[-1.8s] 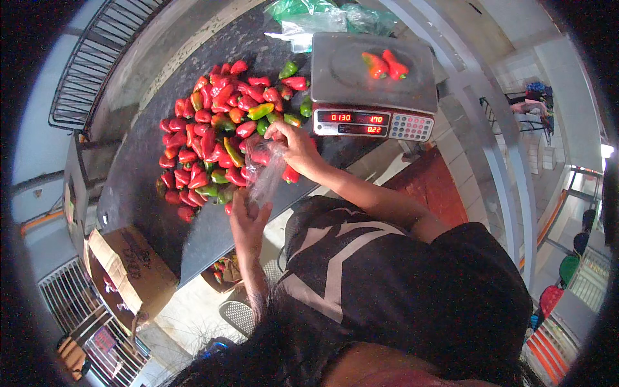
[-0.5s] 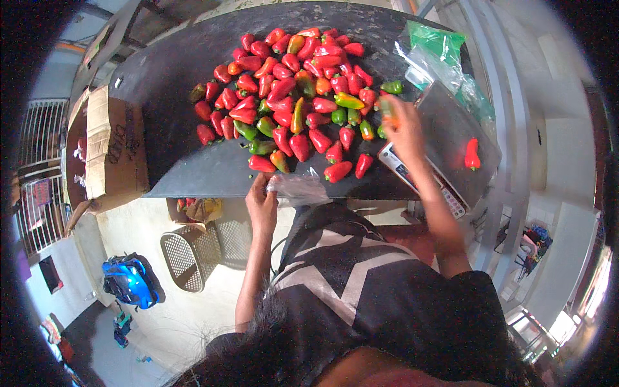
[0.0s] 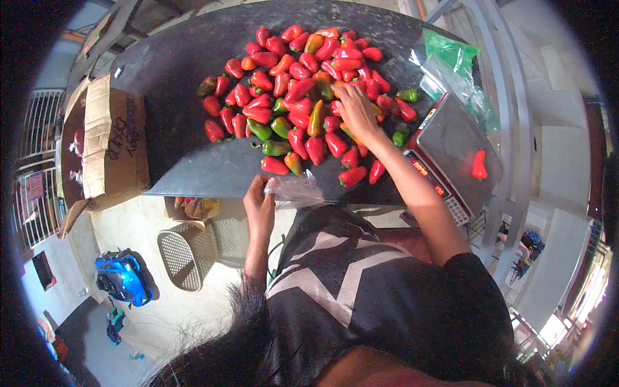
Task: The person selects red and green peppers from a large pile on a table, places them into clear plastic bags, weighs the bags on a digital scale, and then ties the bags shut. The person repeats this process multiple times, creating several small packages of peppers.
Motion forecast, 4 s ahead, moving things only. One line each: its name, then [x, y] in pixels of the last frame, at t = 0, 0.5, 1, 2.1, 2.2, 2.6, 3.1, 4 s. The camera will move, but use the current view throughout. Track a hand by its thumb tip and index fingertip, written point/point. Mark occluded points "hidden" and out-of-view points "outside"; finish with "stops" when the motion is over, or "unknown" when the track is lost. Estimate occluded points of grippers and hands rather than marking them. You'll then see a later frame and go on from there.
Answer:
clear plastic bag: [294, 190] [296, 193] [348, 185] [358, 189] [356, 189] [335, 197] [307, 201] [320, 195]
red-orange pepper with green patches: [378, 128] [353, 133] [353, 133] [353, 133] [353, 133] [353, 133] [353, 133] [389, 108]
green and orange pepper: [323, 85] [328, 81] [470, 153] [467, 149] [464, 147] [434, 131] [345, 105] [338, 113]
left hand: [271, 183]/[272, 186] [271, 191]/[274, 192] [330, 166]/[332, 166] [339, 171]/[340, 172] [336, 172]/[338, 173] [314, 182]/[315, 185] [282, 193]/[285, 194] [297, 185]/[298, 186]
right hand: [336, 102]/[333, 84] [323, 90]/[328, 73] [462, 153]/[480, 152] [461, 152]/[472, 145] [457, 154]/[469, 143] [423, 138]/[438, 120] [346, 114]/[355, 97] [387, 118]/[398, 99]

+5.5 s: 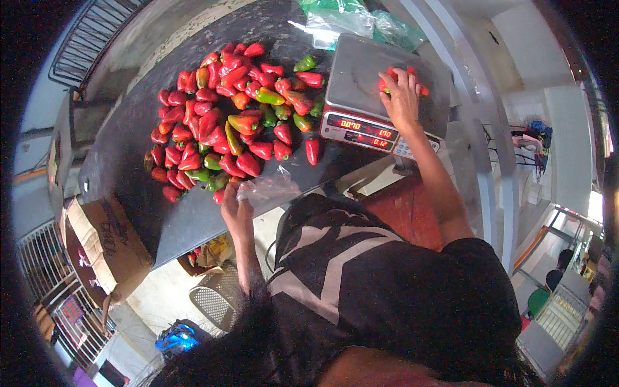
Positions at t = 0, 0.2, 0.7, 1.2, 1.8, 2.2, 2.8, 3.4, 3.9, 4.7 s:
clear plastic bag: [268, 190] [273, 182] [273, 190] [278, 228] [271, 239] [283, 209] [292, 177] [268, 145] [289, 148] [277, 176]
long red pepper: [418, 83] [418, 83] [418, 83] [418, 83] [412, 76] [412, 66] [296, 168] [301, 118] [280, 134] [274, 172]
left hand: [243, 197]/[242, 183] [249, 186]/[248, 175] [267, 187]/[266, 183] [256, 253]/[268, 249] [254, 247]/[248, 245] [255, 214]/[256, 215] [267, 163]/[274, 149] [298, 176]/[283, 175] [278, 177]/[274, 167] [244, 162]/[252, 161]
right hand: [384, 94]/[382, 75] [337, 118]/[336, 98] [275, 190]/[264, 177] [290, 192]/[283, 187] [386, 99]/[390, 85] [410, 74]/[416, 63] [311, 195]/[290, 155] [303, 142]/[281, 122] [271, 165]/[266, 150] [385, 83]/[374, 66]

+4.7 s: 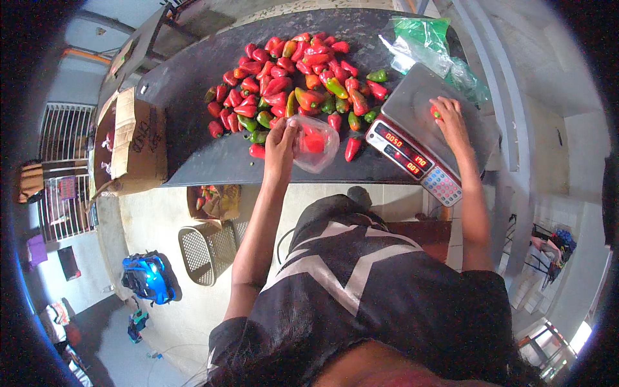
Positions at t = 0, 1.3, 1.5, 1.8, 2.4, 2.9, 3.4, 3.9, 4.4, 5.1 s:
clear plastic bag: [313, 145] [303, 133] [298, 136] [301, 148] [301, 147] [275, 154] [261, 148] [247, 153] [272, 111] [277, 96]
long red pepper: [312, 141] hidden hidden [303, 156] [302, 156] [289, 159] [267, 162] [279, 159] stops
short red pepper: [436, 112] hidden hidden hidden [297, 141] [270, 174] [248, 160] hidden hidden hidden
left hand: [293, 120]/[299, 124] [284, 126]/[282, 126] [278, 126]/[278, 125] [287, 129]/[288, 129] [287, 128]/[284, 127] [287, 141]/[285, 126] [216, 154]/[221, 123] [272, 143]/[276, 132] [273, 136]/[287, 126] [270, 130]/[280, 148]
right hand: [439, 120]/[434, 100] [294, 143]/[289, 135] [283, 142]/[280, 133] [296, 149]/[295, 139] [300, 147]/[300, 141] [272, 121]/[269, 98] [277, 132]/[273, 121] [238, 134]/[228, 123] [244, 125]/[237, 97] [255, 8]/[250, 7]

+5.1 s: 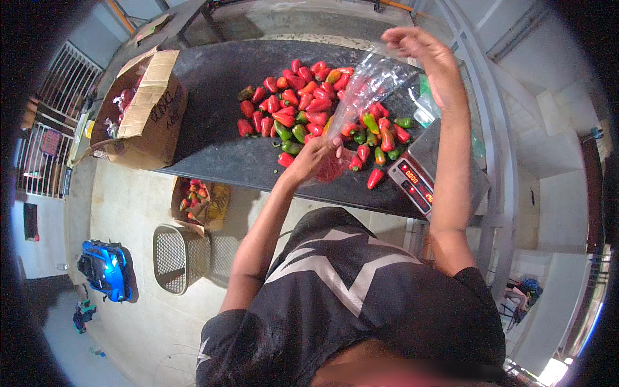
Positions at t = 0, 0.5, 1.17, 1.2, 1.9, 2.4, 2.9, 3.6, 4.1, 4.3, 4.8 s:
clear plastic bag: [353, 111] [340, 117] [314, 150] [315, 151] [315, 168] [312, 150] [379, 106] [371, 167] [348, 106] [355, 144] [359, 113]
long red pepper: [332, 166] [325, 160] [315, 169] [315, 170] [307, 177] [307, 152] [375, 109] [366, 173] [353, 101] [348, 150] [360, 109]
short red pepper: hidden hidden hidden hidden hidden hidden [389, 102] [383, 175] [372, 153] [368, 145] [390, 132]
left hand: [338, 139]/[338, 157] [332, 132]/[331, 148] [310, 149]/[315, 139] [310, 149]/[316, 140] [322, 163]/[328, 154] [310, 137]/[313, 131] [372, 85]/[369, 87] [375, 148]/[374, 139] [338, 96]/[338, 87] [350, 132]/[351, 126] [351, 100]/[353, 90]
right hand: [405, 42]/[388, 36] [388, 60]/[387, 48] [351, 153]/[355, 159] [356, 154]/[359, 162] [330, 155]/[329, 150] [368, 163]/[368, 174] [345, 120]/[343, 122] [387, 111]/[378, 116] [355, 138]/[346, 146] [390, 121]/[388, 128] [357, 143]/[352, 148]

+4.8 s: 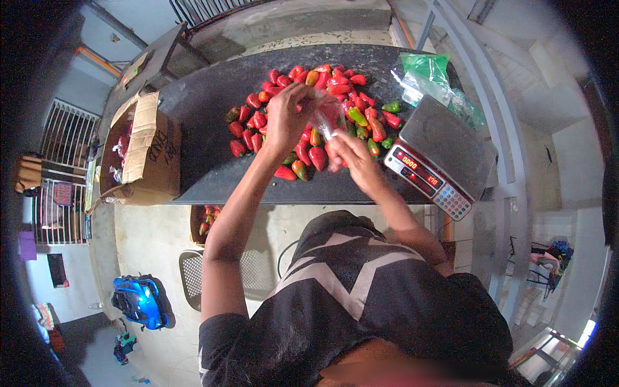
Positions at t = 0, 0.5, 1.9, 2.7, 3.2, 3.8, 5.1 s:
clear plastic bag: [327, 114] [365, 115] [350, 118] [374, 172] [338, 141] [337, 164] [336, 142]
long red pepper: [327, 109] [364, 119] [351, 107] [376, 173] [338, 140] [341, 167] [337, 149]
short red pepper: [360, 127] [379, 105] [350, 138] [347, 186] hidden hidden hidden
left hand: [315, 103]/[315, 93] [349, 94]/[345, 94] [332, 113]/[332, 113] [357, 155]/[355, 152] [326, 144]/[323, 146] [339, 157]/[334, 154] [331, 149]/[334, 128]
right hand: [332, 144]/[329, 151] [348, 117]/[332, 127] [344, 130]/[325, 130] [361, 147]/[352, 138] [328, 153]/[326, 159] [338, 146]/[343, 154] [341, 135]/[341, 127]

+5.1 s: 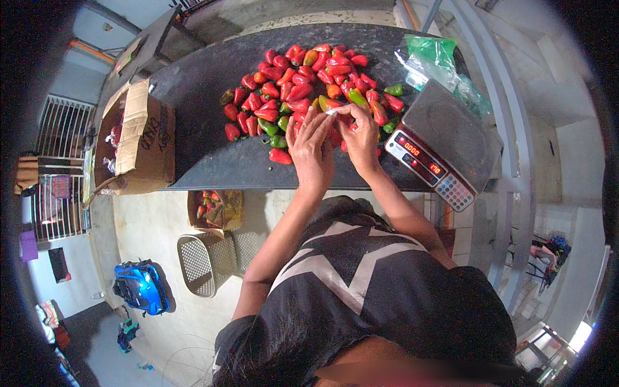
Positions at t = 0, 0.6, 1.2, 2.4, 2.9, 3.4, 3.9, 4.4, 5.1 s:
clear plastic bag: [334, 128] [337, 137] [359, 131] [365, 149] [371, 141] [382, 149] [385, 135] [330, 144] [108, 137]
long red pepper: [335, 134] [339, 142] hidden [366, 152] [371, 148] [378, 144] [385, 139] [333, 148] [108, 136]
left hand: [328, 135]/[332, 113] [333, 126]/[330, 118] [352, 119]/[349, 116] [361, 145]/[358, 135] [367, 139]/[366, 127] [383, 144]/[378, 134] [382, 132]/[379, 125] [326, 144]/[323, 134] [98, 139]/[98, 138]
right hand: [340, 120]/[340, 111] [344, 121]/[345, 118] [361, 117]/[362, 112] [366, 133]/[367, 127] [370, 135]/[371, 132] [382, 133]/[389, 136] [389, 112]/[390, 121] [330, 116]/[336, 125] [317, 137]/[321, 144]

